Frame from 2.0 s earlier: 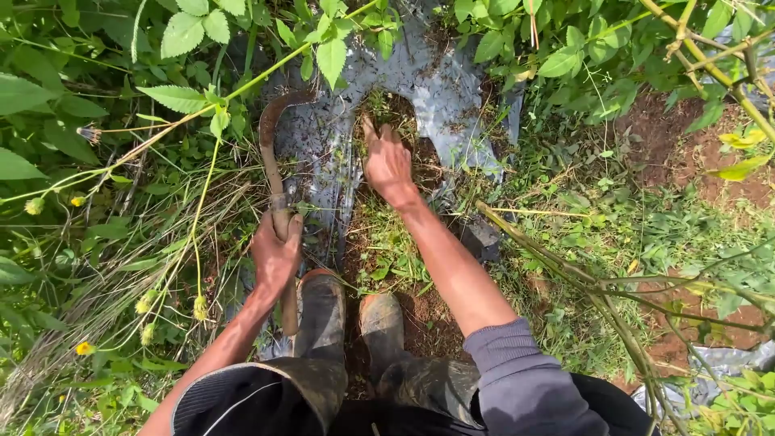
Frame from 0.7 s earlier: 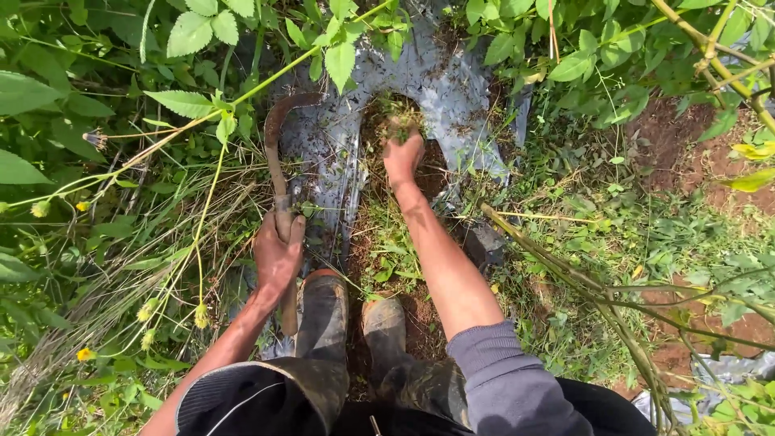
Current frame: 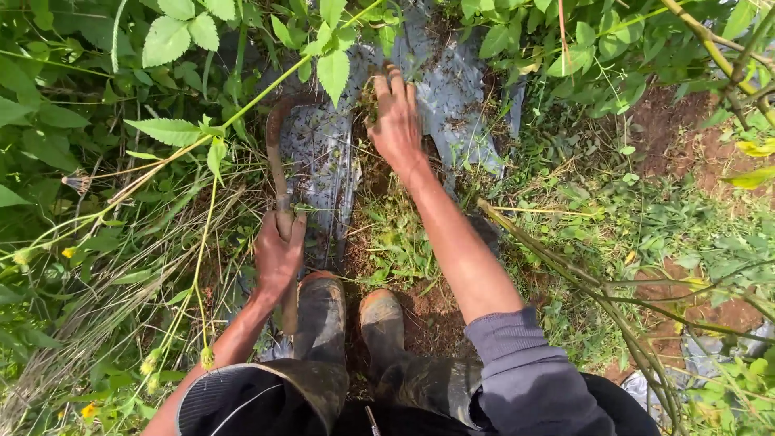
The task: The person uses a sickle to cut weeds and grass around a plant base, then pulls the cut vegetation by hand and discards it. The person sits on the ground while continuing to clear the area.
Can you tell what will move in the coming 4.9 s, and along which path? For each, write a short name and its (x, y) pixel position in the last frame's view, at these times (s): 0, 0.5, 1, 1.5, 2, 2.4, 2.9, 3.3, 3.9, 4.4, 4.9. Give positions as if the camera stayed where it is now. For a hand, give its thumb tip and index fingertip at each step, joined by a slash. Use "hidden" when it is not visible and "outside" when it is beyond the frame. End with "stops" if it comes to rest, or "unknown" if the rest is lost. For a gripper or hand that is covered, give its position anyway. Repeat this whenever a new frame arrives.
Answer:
sickle with wooden handle: (281, 194) (273, 196) (274, 196) (300, 181) (294, 173) (314, 192) (311, 189) (309, 192) (289, 181) (314, 190) (316, 201)
bunch of weeds and grass: (373, 103) (380, 119) (390, 126) (390, 133) (389, 137) (396, 149) (394, 151) (396, 154) (399, 150) (400, 160) (401, 159)
left hand: (302, 220)/(292, 221) (295, 222)/(289, 227) (295, 224)/(287, 225) (295, 208)/(294, 195) (316, 210)/(311, 196) (301, 213)/(308, 206) (294, 217)/(301, 205) (289, 220)/(296, 207) (296, 216)/(287, 202) (306, 209)/(296, 207) (283, 215)/(294, 204)
right hand: (378, 118)/(385, 79) (375, 124)/(386, 122) (386, 141)/(383, 148) (382, 140)/(385, 147) (381, 148)/(376, 159) (388, 149)/(395, 163) (388, 154)/(399, 164) (394, 154)/(406, 166) (388, 152)/(406, 167) (397, 162)/(413, 179) (401, 165)/(416, 183)

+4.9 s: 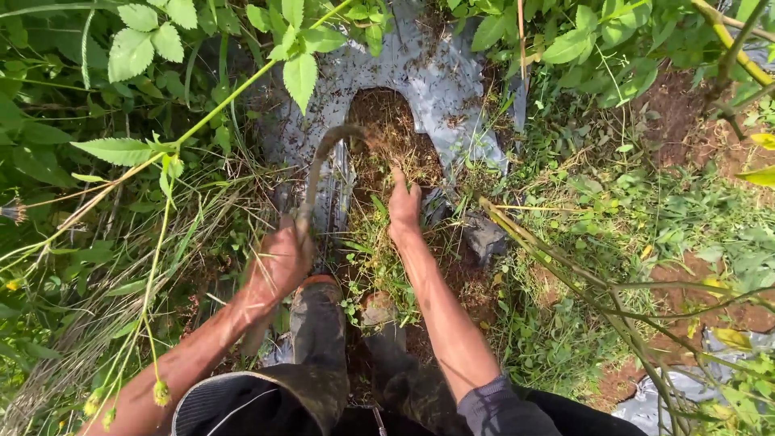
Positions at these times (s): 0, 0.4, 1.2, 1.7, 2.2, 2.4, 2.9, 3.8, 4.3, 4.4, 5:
sickle with wooden handle: (306, 206) (270, 186) (265, 213) (272, 208) (299, 197) (269, 180) (291, 194) (266, 201) (276, 205) (274, 204) (264, 203)
bunch of weeds and grass: (395, 157) (405, 156) (385, 111) (381, 120) (387, 127) (379, 119) (382, 134) (389, 145) (377, 150) (392, 175) (382, 143)
left hand: (273, 222)/(283, 210) (303, 247)/(295, 237) (290, 243)/(283, 245) (285, 240)/(279, 240) (293, 212)/(291, 210) (292, 213)/(287, 204) (292, 225)/(284, 221) (281, 229)/(276, 231) (302, 239)/(297, 238) (302, 243)/(296, 241) (285, 237)/(279, 239)
right hand: (394, 164)/(412, 181) (403, 176)/(411, 191) (369, 139)/(389, 112) (384, 137)/(381, 130) (387, 148)/(389, 137) (372, 129)/(371, 138) (373, 142)/(388, 148) (385, 165)/(397, 139) (388, 161)/(388, 165) (396, 164)/(397, 168) (397, 144)/(387, 138)

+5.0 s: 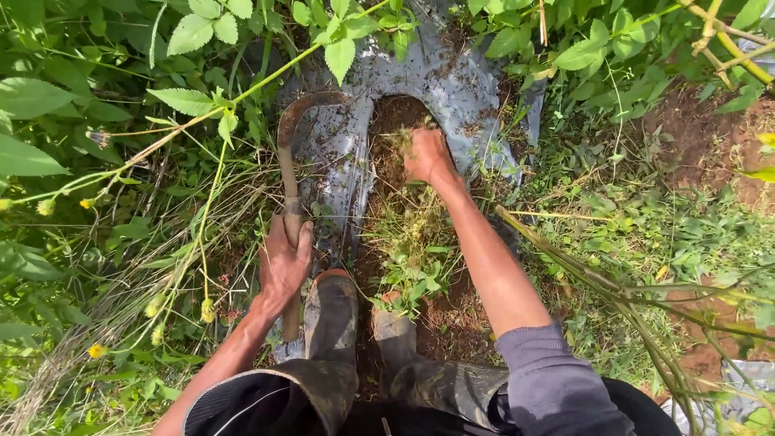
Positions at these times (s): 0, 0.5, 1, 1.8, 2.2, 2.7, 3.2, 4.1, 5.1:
sickle with wooden handle: (291, 194) (287, 194) (291, 193) (298, 188) (302, 188) (311, 183) (328, 170) (332, 192) (308, 210)
bunch of weeds and grass: (403, 145) (392, 124) (374, 117) (400, 133) (431, 128) (406, 141) (441, 188) (411, 263) (439, 191)
left hand: (308, 226)/(302, 228) (309, 222)/(304, 225) (309, 223)/(302, 225) (314, 222)/(308, 225) (321, 217)/(316, 228) (330, 215)/(321, 217) (336, 212)/(327, 204) (336, 231)/(327, 227) (324, 249)/(308, 240)
right hand: (417, 147)/(408, 141) (402, 124)/(396, 122) (371, 121)/(385, 95) (399, 139)/(395, 138) (433, 124)/(437, 117) (415, 155)/(399, 143) (433, 180)/(439, 175) (425, 263)/(408, 230) (454, 182)/(482, 175)

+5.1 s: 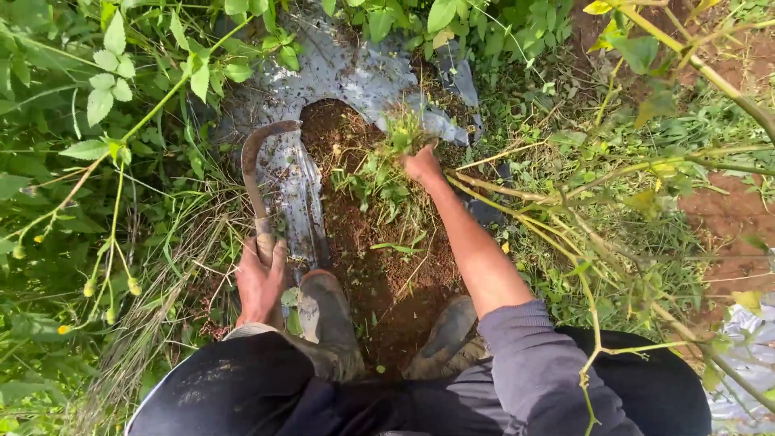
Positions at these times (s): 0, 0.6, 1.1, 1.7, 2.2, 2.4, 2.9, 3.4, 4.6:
sickle with wooden handle: (260, 214) (267, 206) (319, 186) (274, 202) (266, 212) (252, 200) (290, 202) (291, 200) (318, 210)
bunch of weeds and grass: (390, 170) (375, 220) (381, 223) (364, 281) (361, 269) stops
left hand: (285, 243)/(272, 242) (295, 235)/(278, 235) (315, 209)/(305, 209) (287, 231)/(277, 235) (276, 260)/(261, 240) (285, 231)/(265, 232) (290, 235)/(284, 222) (297, 236)/(292, 234) (326, 216)/(323, 229)
right hand: (399, 156)/(425, 142) (388, 207)/(377, 187) (388, 208)/(388, 201) (360, 274)/(358, 259) (361, 260)/(365, 254) (359, 259)/(364, 256) (348, 260)/(363, 253) (346, 260)/(362, 252) (344, 254)/(365, 251)

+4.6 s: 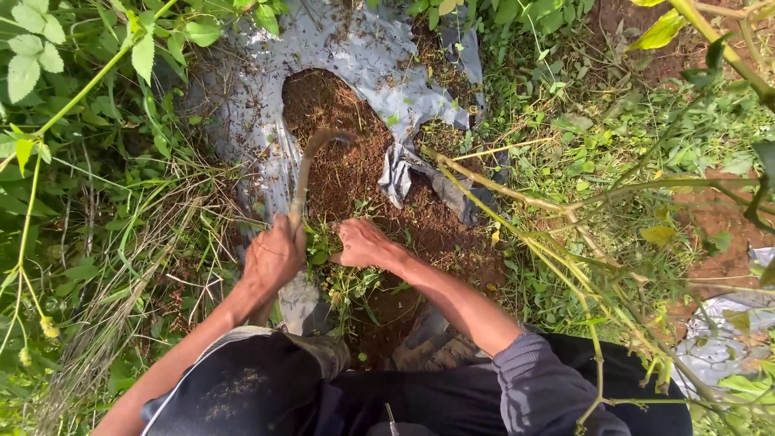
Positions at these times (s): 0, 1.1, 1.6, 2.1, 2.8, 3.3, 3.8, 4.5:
sickle with wooden handle: (297, 208) (258, 168) (271, 160) (292, 161) (271, 161) (287, 162) (274, 183) (238, 196)
bunch of weeds and grass: (343, 269) (338, 263) (338, 269) (340, 266) (339, 267) (338, 267) (346, 251) (328, 146)
left hand: (305, 216)/(302, 228) (286, 195)/(278, 202) (291, 184)/(289, 191) (288, 180)/(303, 191) (282, 182)/(279, 192) (299, 178)/(299, 187) (284, 214)/(274, 208) (256, 217)/(255, 228)
right hand: (326, 249)/(348, 247) (324, 249)/(346, 245) (326, 251)/(348, 250) (333, 249)/(349, 248) (328, 248)/(351, 246) (327, 247)/(349, 246) (345, 234)/(354, 231) (334, 129)/(331, 90)

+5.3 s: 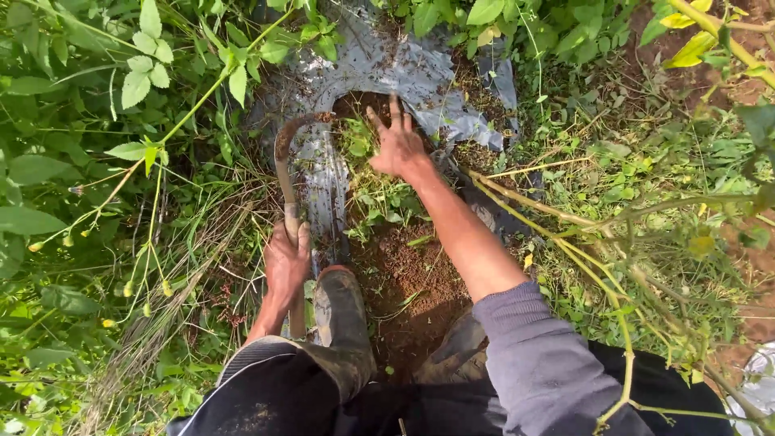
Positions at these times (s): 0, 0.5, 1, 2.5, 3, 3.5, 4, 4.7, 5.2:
sickle with wooden handle: (289, 202) (290, 198) (283, 202) (291, 207) (281, 207) (296, 205) (295, 208) (335, 201) (311, 208)
bunch of weeds and grass: (375, 176) (379, 189) (383, 194) (393, 233) (388, 231) (383, 229) (440, 264) (640, 270) hidden
left hand: (304, 224)/(301, 232) (303, 220)/(301, 229) (298, 224)/(293, 233) (308, 232)/(299, 239) (304, 230)/(294, 239) (310, 231)/(304, 239) (315, 233)/(302, 245) (344, 229)/(332, 238) (326, 237)/(310, 241)
right hand: (385, 161)/(375, 119) (387, 176)/(378, 157) (399, 189)/(396, 176) (414, 234)/(400, 208) (397, 229)/(382, 226) (402, 243)/(376, 219) (412, 282)/(387, 278) (682, 283)/(686, 267) (499, 311)/(501, 288)

